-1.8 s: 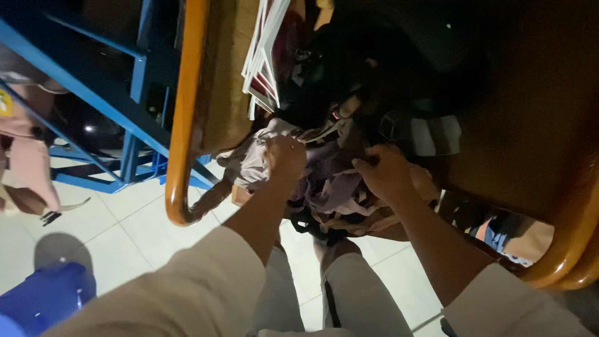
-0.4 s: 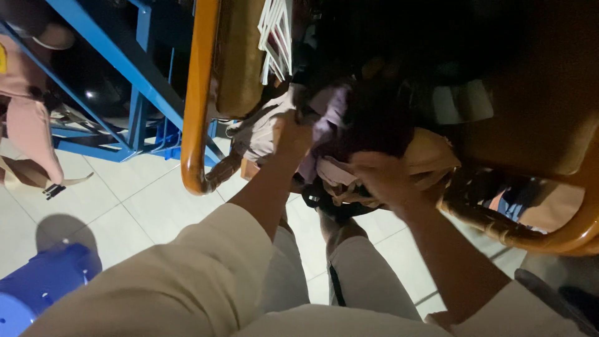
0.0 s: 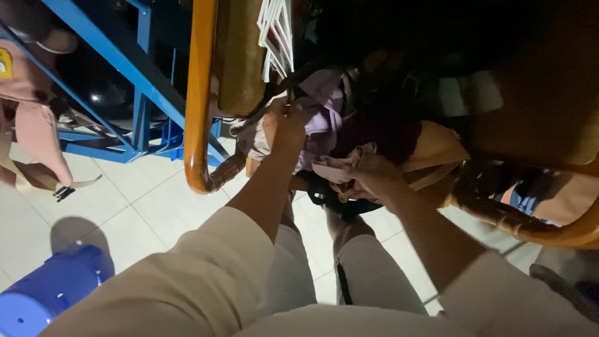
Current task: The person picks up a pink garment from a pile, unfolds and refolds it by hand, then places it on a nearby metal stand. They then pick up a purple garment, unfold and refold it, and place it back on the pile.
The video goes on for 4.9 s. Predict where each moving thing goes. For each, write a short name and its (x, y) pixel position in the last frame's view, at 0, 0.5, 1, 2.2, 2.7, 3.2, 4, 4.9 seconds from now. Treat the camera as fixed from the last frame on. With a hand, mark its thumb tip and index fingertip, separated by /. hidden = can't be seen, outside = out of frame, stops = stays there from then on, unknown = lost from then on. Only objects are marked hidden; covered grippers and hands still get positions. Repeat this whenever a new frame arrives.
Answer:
pink underwear: (343, 166) (340, 161) (355, 162) hidden hidden hidden hidden hidden
left hand: (299, 106)/(294, 101) (305, 105)/(290, 103) (311, 131)/(310, 136) unknown
right hand: (342, 171)/(347, 168) (353, 173)/(351, 168) (398, 160)/(390, 163) unknown

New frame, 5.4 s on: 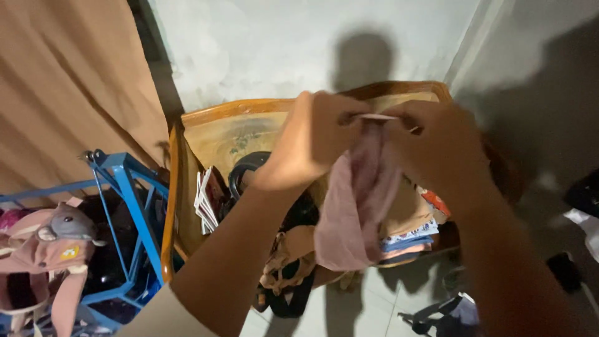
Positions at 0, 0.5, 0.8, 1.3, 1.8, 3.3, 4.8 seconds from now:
pink underwear: (356, 198) (339, 160) (346, 171) (345, 191) (339, 183) (354, 220) (351, 237)
left hand: (350, 121)/(364, 121) (272, 128)/(272, 140) (247, 130)/(243, 144) (266, 134)/(264, 135) (249, 118)/(256, 118) (347, 181)/(342, 171) (353, 180)/(335, 193)
right hand: (393, 125)/(380, 115) (443, 120)/(432, 116) (467, 137)/(463, 135) (454, 169)/(437, 173) (445, 175)/(433, 165) (345, 153)/(347, 163) (358, 168)/(354, 186)

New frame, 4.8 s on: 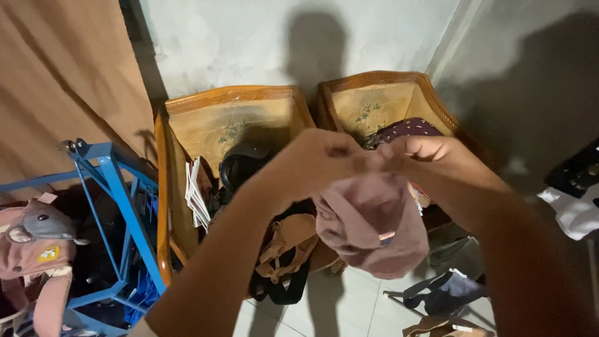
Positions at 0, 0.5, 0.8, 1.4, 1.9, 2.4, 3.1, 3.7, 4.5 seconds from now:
pink underwear: (374, 220) (320, 192) (332, 212) (320, 249) (373, 230) (389, 255) (369, 259) (371, 244) (361, 204)
left hand: (381, 163)/(359, 176) (313, 117)/(302, 131) (340, 169)/(335, 139) (378, 174)/(371, 185) (372, 189)/(355, 201) (393, 202)/(390, 217) (395, 211)/(385, 222) (384, 200)/(384, 197) (345, 154)/(334, 169)
right hand: (379, 152)/(374, 171) (373, 164)/(364, 159) (366, 168)/(356, 161) (399, 172)/(393, 158) (428, 215)/(391, 184) (427, 192)/(427, 211) (410, 200)/(422, 231) (390, 200)/(391, 219) (408, 174)/(401, 164)

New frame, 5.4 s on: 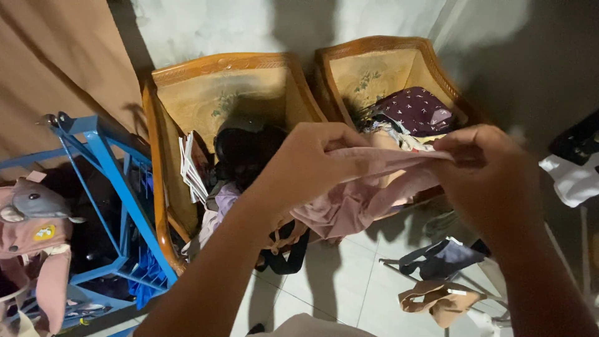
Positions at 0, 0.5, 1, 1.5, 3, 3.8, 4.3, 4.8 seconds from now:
pink underwear: (360, 195) (361, 192) (387, 218) (381, 206) (412, 221) (399, 217) (392, 222) (388, 222)
left hand: (374, 169)/(371, 161) (311, 151)/(316, 163) (377, 167)/(364, 170) (380, 144)/(389, 131) (414, 180)/(404, 176) (375, 157)/(380, 170) (399, 168)/(380, 178) (409, 174)/(396, 183)
right hand: (435, 161)/(442, 146) (419, 146)/(410, 140) (388, 151)/(390, 167) (393, 142)/(402, 166) (407, 158)/(414, 178) (417, 153)/(412, 172) (409, 160)/(405, 169) (401, 161)/(404, 174)

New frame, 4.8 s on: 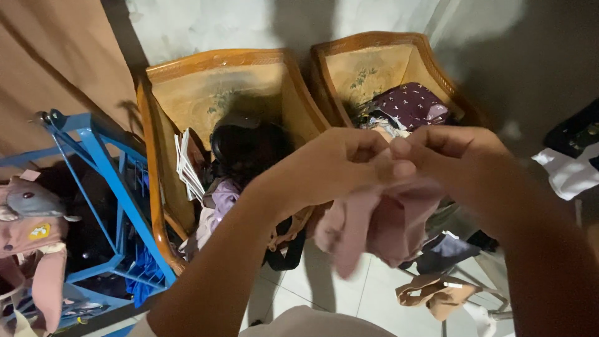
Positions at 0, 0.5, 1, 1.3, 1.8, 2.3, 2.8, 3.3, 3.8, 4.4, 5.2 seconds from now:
pink underwear: (382, 217) (379, 189) (395, 204) (391, 211) (387, 208) (386, 196) (395, 197) (404, 189) (415, 194) (420, 195) (397, 179)
left hand: (402, 169)/(390, 179) (351, 134)/(356, 153) (361, 140)/(354, 162) (401, 157)/(396, 160) (371, 129)/(353, 152) (373, 110)/(365, 134) (412, 139)/(410, 135) (379, 111)/(395, 122) (390, 152)/(405, 82) (406, 170)/(417, 90) (319, 126)/(361, 93)
right hand: (394, 156)/(398, 169) (419, 141)/(410, 156) (419, 142)/(411, 157) (403, 153)/(395, 161) (419, 146)/(412, 158) (432, 133)/(416, 148) (416, 122)/(418, 146) (438, 129)/(434, 143) (460, 122)/(457, 129) (458, 123)/(455, 133) (453, 124)/(444, 139)

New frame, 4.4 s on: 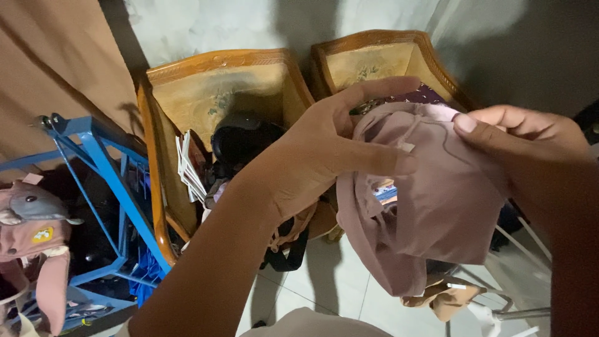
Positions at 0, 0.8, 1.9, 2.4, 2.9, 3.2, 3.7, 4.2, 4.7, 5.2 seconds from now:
pink underwear: (421, 195) (398, 179) (382, 191) (387, 208) (387, 195) (384, 207) (371, 199) (356, 202) (375, 164) (399, 178)
left hand: (407, 170)/(417, 89) (319, 126)/(361, 92) (329, 110)/(328, 110) (384, 142)/(391, 158) (353, 132)/(366, 134) (385, 154)/(381, 165) (351, 166)/(361, 153) (339, 121)/(336, 149) (320, 98)/(329, 107) (376, 140)/(376, 137)
right hand: (459, 122)/(456, 132) (454, 123)/(446, 138) (414, 131)/(406, 151) (402, 136)/(397, 157) (421, 137)/(418, 154) (396, 150)/(398, 162) (398, 148)/(392, 161) (397, 143)/(402, 159) (430, 125)/(425, 114) (413, 116)/(437, 121)

